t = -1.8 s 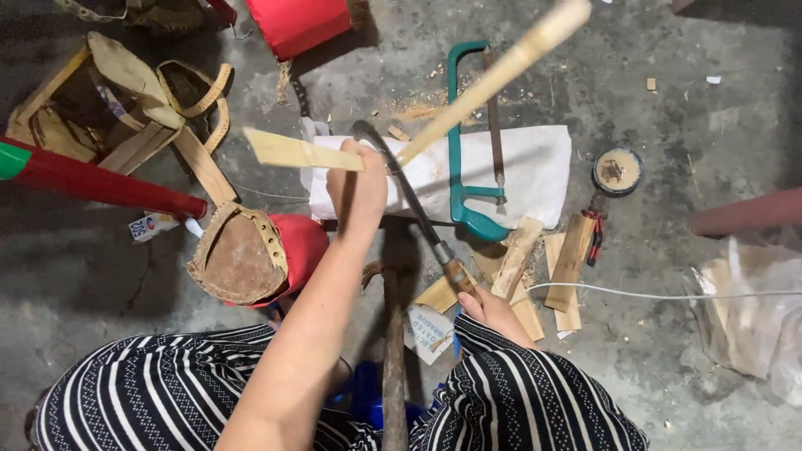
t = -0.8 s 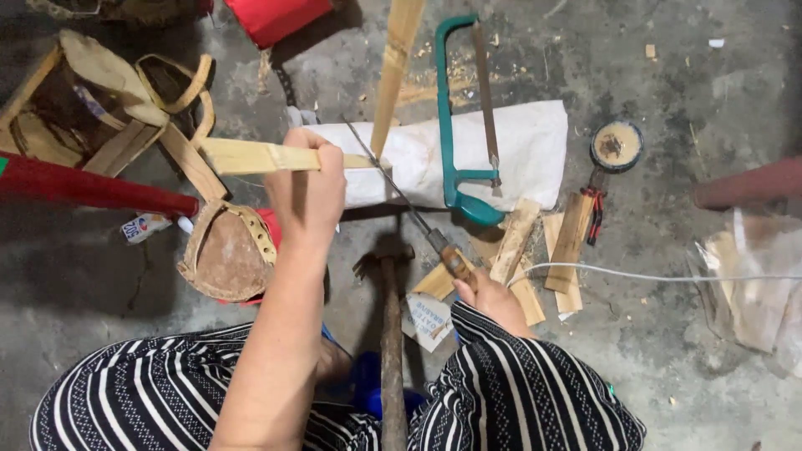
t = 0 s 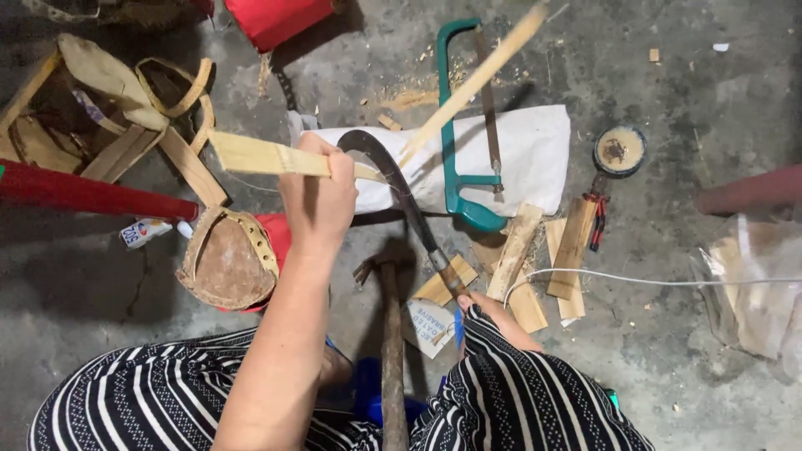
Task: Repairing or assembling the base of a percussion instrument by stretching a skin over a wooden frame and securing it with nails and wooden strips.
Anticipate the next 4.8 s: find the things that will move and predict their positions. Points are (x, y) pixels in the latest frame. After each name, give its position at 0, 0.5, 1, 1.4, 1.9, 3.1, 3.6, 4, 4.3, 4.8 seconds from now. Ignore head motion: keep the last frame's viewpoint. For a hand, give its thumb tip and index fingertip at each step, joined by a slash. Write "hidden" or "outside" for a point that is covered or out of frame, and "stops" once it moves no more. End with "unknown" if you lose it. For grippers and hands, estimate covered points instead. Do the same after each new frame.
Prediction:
wide flat bamboo strip: (294, 160) (303, 180) (297, 160) (307, 164) (316, 160) (176, 200) (378, 170) (407, 219) (425, 192) (506, 176)
thin tapered bamboo strip: (474, 85) (442, 77) (438, 70) (387, 66) (505, 64) (602, 118) stops
curved sickle with wrapped handle: (434, 253) (444, 234) (449, 232) (443, 229) (438, 228) (454, 226) (462, 222) (462, 220) (468, 222) (434, 174)
left hand: (333, 157)/(338, 165) (333, 162)/(336, 170) (330, 153)/(333, 159) (332, 157)/(335, 162) (337, 153)/(343, 157) (131, 131)/(221, 157) (361, 140)/(398, 148) (411, 168)/(421, 173) (418, 178)/(426, 175) (478, 193)/(472, 194)
right hand: (458, 298)/(461, 305) (459, 275)/(482, 279) (464, 275)/(484, 280) (455, 270)/(478, 273) (450, 271)/(465, 266) (465, 268)/(475, 264) (475, 288)/(488, 271) (470, 277)/(484, 269) (480, 277)/(493, 264) (462, 262)/(463, 223)

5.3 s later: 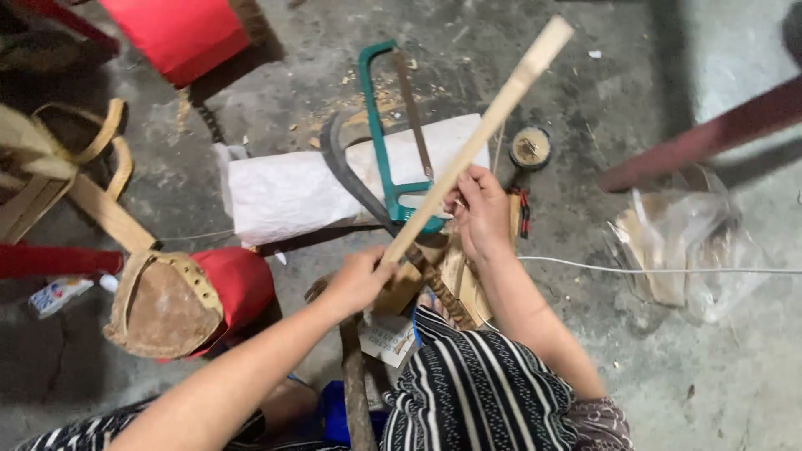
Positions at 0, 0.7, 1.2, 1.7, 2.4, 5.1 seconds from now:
wide flat bamboo strip: (474, 144) (502, 121) (482, 138) stops
thin tapered bamboo strip: (499, 148) (499, 148) (499, 148) (546, 120) (456, 160) (493, 152)
right hand: (457, 180)/(458, 177) (486, 173)/(485, 180) (502, 183)/(516, 183) (516, 176)/(516, 179) (408, 260)/(407, 252) unknown

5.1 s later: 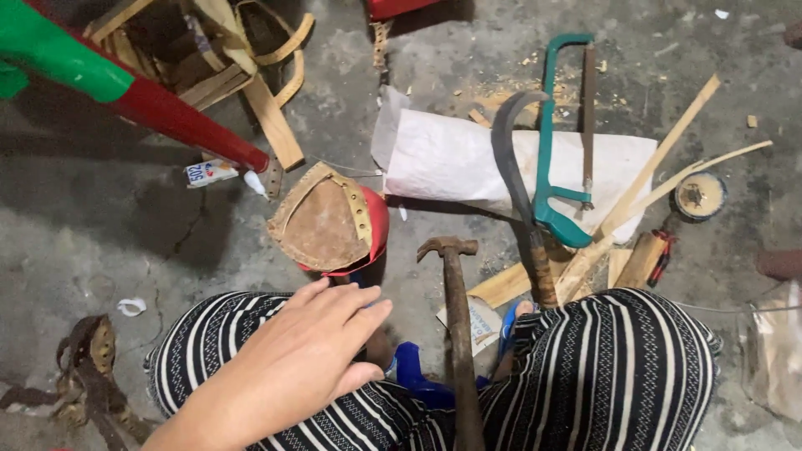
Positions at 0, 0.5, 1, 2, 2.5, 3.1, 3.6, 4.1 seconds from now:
claw hammer with wooden handle: (460, 345) (460, 345) (460, 345) (460, 345) (460, 345) (460, 345) (455, 323) (453, 301)
left hand: (372, 377)/(383, 307) (387, 396)/(401, 334) (373, 403)/(383, 350) (327, 320)/(332, 274) (347, 327)/(357, 285) (293, 255)/(268, 181) (348, 238)/(343, 224) (344, 263)/(311, 213)

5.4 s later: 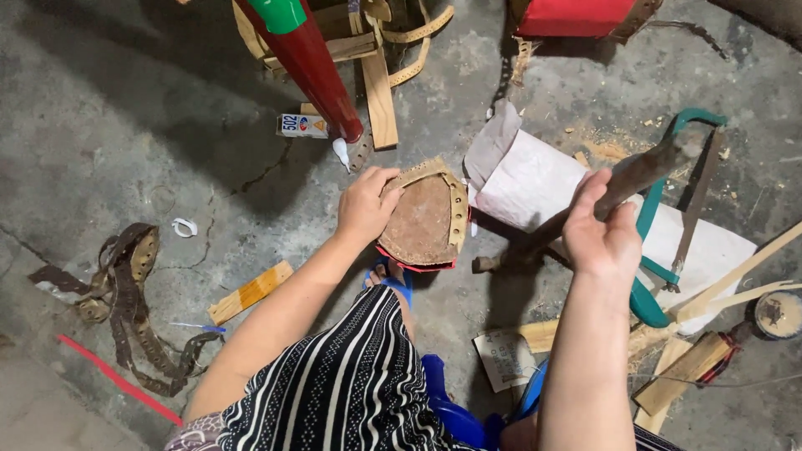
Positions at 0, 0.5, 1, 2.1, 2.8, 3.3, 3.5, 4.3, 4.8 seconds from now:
left hand: (399, 194)/(399, 176) (406, 195)/(400, 177) (375, 196)/(375, 182) (396, 200)/(387, 189) (433, 190)/(432, 178) (433, 194)/(433, 182) (433, 195)/(431, 182) (435, 197)/(434, 183) (436, 196)/(440, 178)
right hand: (633, 201)/(620, 182) (615, 201)/(599, 199) (512, 206)/(519, 201) (484, 191)/(480, 192) (468, 194)/(467, 192) (479, 187)/(474, 188) (480, 176)/(477, 179) (446, 183)/(448, 180) (447, 177)/(448, 176)

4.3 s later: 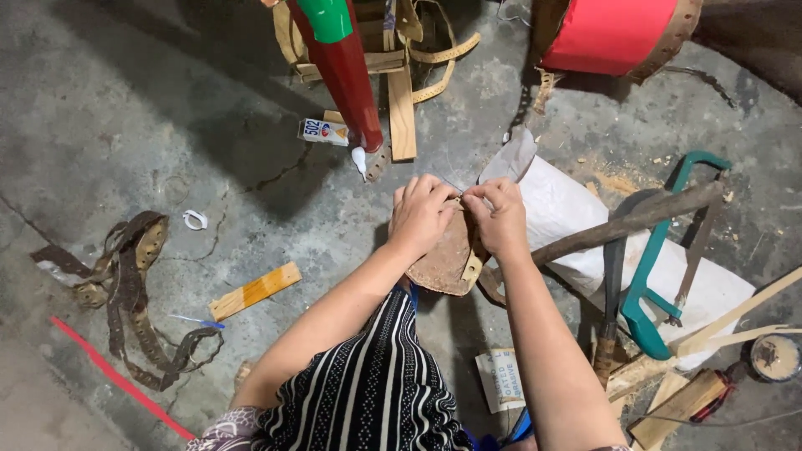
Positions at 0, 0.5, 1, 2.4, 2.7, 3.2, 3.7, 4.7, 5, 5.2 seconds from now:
claw hammer with wooden handle: (608, 232) (608, 232) (608, 232) (608, 232) (600, 225) (608, 225) (633, 280) (537, 313) (518, 313) (519, 315)
right hand: (466, 199)/(468, 197) (468, 193)/(470, 193) (464, 190)/(470, 199) (510, 215)/(516, 206) (528, 257)/(536, 244) (570, 239)/(569, 231) (600, 285)/(610, 275) (516, 337)/(535, 340) (500, 330)/(530, 338) (501, 330)/(532, 337)

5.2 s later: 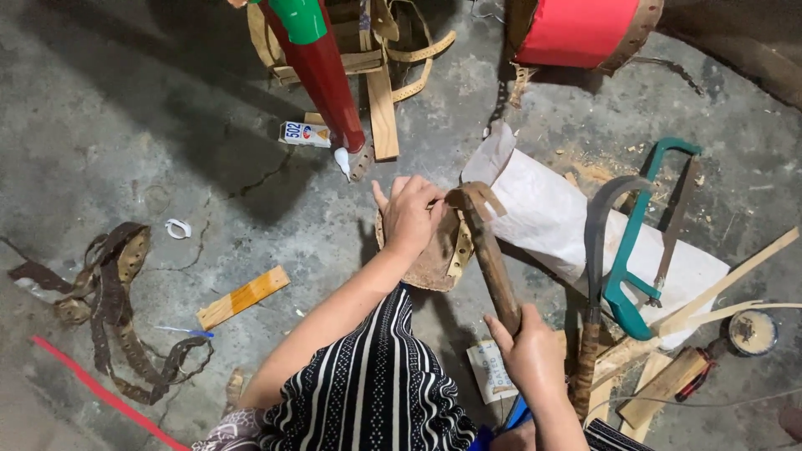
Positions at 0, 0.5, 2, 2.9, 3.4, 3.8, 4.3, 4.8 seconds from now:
claw hammer with wooden handle: (506, 304) (508, 301) (498, 298) (531, 301) (742, 435) (553, 308) (513, 290) (530, 277)
left hand: (441, 204)/(441, 201) (442, 201)/(439, 201) (442, 217)/(439, 201) (446, 227)/(449, 206) (425, 224)/(437, 195) (431, 227)/(445, 212) (432, 226)/(437, 198) (432, 233)/(438, 207)
right hand: (490, 320)/(520, 325) (491, 315)/(520, 317) (478, 316)/(509, 321) (492, 313)/(509, 323) (538, 397)/(555, 375) (499, 346)/(520, 338) (496, 312)/(521, 313) (513, 297)/(540, 296)

